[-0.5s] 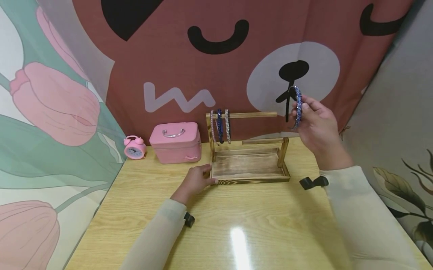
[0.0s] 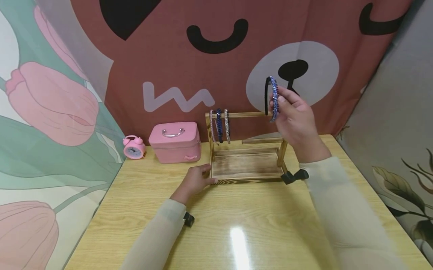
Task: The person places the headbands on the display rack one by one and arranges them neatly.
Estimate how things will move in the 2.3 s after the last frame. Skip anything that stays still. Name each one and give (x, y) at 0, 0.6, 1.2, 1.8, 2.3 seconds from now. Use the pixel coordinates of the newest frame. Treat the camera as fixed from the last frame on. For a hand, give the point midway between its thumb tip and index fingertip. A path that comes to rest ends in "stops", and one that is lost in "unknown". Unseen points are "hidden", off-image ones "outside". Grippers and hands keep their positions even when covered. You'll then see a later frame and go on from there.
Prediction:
sparkly blue headband: (274, 98) (252, 95) (242, 112) (236, 125) (236, 125)
right hand: (278, 92) (255, 89) (247, 106) (239, 120) (239, 121)

